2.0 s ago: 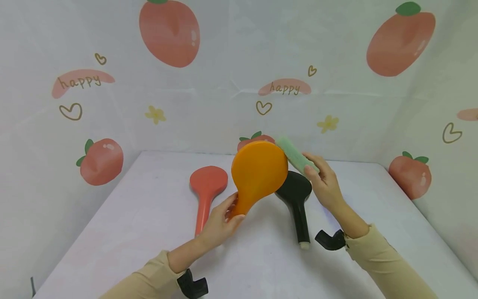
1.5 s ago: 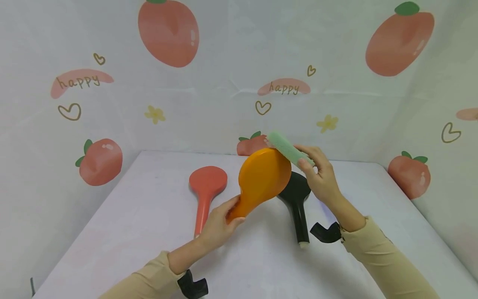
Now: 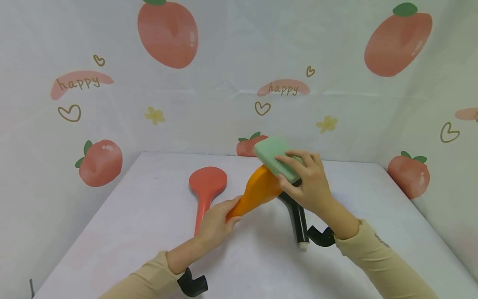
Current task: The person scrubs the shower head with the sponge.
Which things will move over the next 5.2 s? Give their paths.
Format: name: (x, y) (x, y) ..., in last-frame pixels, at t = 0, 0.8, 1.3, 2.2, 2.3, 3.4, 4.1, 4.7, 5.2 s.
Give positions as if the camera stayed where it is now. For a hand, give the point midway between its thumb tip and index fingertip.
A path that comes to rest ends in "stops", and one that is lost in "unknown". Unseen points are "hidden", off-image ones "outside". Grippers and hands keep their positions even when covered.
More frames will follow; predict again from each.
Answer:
orange shower head: (259, 189) (255, 195) (254, 195) (273, 177) (272, 177) (240, 179) (247, 193) (253, 215) (254, 213)
green sponge: (277, 159) (266, 164) (265, 165) (250, 184) (248, 187) (272, 181) (266, 186) (251, 192) (251, 186)
left hand: (240, 209) (240, 209) (239, 210) (242, 211) (244, 213) (239, 197) (255, 214) (256, 220) (254, 221)
right hand: (278, 168) (265, 176) (263, 182) (249, 200) (248, 203) (274, 197) (267, 203) (254, 211) (253, 203)

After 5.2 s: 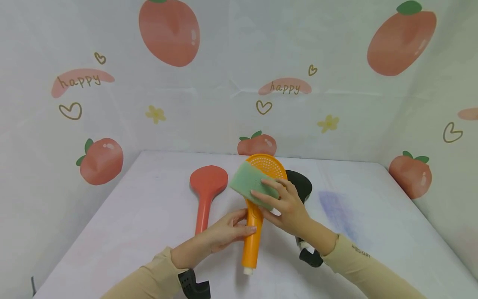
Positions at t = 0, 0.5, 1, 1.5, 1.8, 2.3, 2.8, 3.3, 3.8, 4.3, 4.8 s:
orange shower head: (255, 213) (259, 202) (257, 211) (258, 200) (254, 209) (252, 193) (247, 188) stops
green sponge: (252, 185) (275, 163) (255, 183) (275, 169) (259, 188) (283, 173) (269, 193) (276, 187) (270, 199) stops
left hand: (256, 220) (256, 224) (255, 222) (253, 221) (254, 219) (250, 215) (249, 212) (248, 208) (248, 206) (242, 192) (238, 189)
right hand: (255, 202) (271, 178) (257, 199) (272, 184) (261, 204) (284, 186) (274, 208) (279, 203) (275, 217) stops

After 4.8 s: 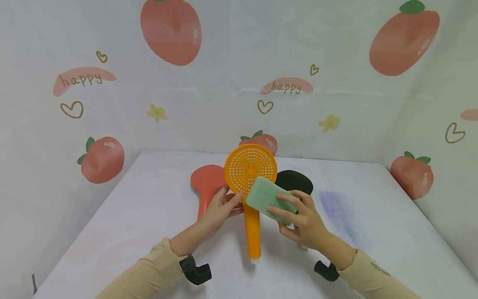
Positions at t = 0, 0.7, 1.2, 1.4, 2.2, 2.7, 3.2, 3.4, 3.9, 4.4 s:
orange shower head: (249, 186) (245, 180) (248, 179) (248, 182) (244, 181) (233, 173) (239, 177) stops
green sponge: (270, 200) (259, 231) (262, 204) (262, 216) (270, 200) (262, 233) (257, 216) (257, 231) (263, 213) (265, 204)
left hand: (240, 188) (233, 183) (237, 186) (235, 185) (233, 185) (222, 178) (228, 183) (226, 181) (224, 182) (228, 185)
right hand: (274, 217) (268, 244) (268, 220) (269, 231) (276, 216) (273, 244) (262, 233) (264, 245) (269, 227) (270, 221)

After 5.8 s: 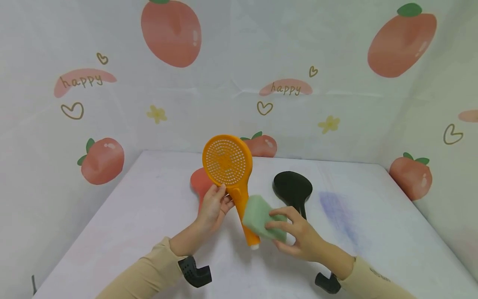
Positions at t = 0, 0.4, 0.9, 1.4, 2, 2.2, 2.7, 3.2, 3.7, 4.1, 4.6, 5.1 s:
orange shower head: (233, 176) (229, 176) (234, 180) (236, 183) (240, 183) (242, 185) (246, 181) stops
green sponge: (263, 218) (265, 231) (264, 220) (263, 222) (262, 223) (262, 224) (264, 208) (261, 226) (260, 222) (261, 211) (258, 232) (262, 204)
left hand: (224, 182) (221, 179) (234, 183) (242, 189) (241, 192) (240, 194) (244, 196) (240, 190) stops
right hand: (269, 236) (271, 246) (269, 238) (269, 240) (269, 240) (268, 240) (269, 224) (267, 241) (265, 236) (264, 228) (265, 244) (266, 222)

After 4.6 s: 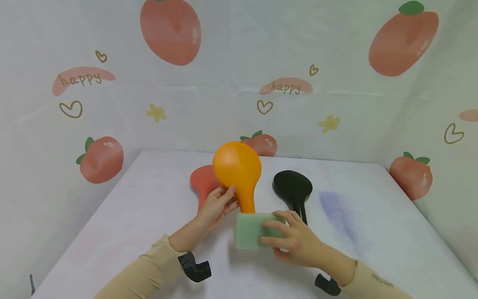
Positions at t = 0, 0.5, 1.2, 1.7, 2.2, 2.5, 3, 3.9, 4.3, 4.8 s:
orange shower head: (240, 180) (243, 180) (242, 179) (242, 179) (234, 170) (237, 171) (236, 170) (223, 162) (217, 165) (210, 170)
green sponge: (258, 232) (262, 203) (258, 221) (265, 194) (263, 221) (263, 205) (262, 205) (266, 211) (267, 204) (258, 212)
left hand: (235, 186) (238, 188) (234, 185) (235, 185) (226, 176) (229, 177) (228, 176) (216, 167) (212, 167) (207, 171)
right hand: (265, 244) (266, 222) (264, 237) (267, 214) (267, 240) (266, 221) (265, 216) (269, 212) (268, 219) (261, 229)

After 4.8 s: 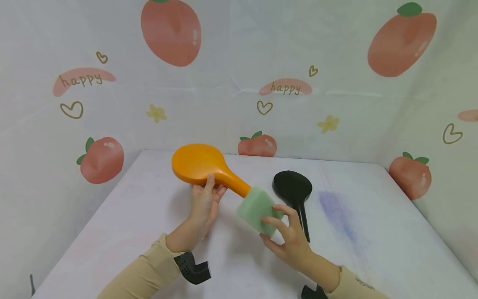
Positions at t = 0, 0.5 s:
green sponge: (258, 211) (280, 196)
right hand: (262, 229) (281, 203)

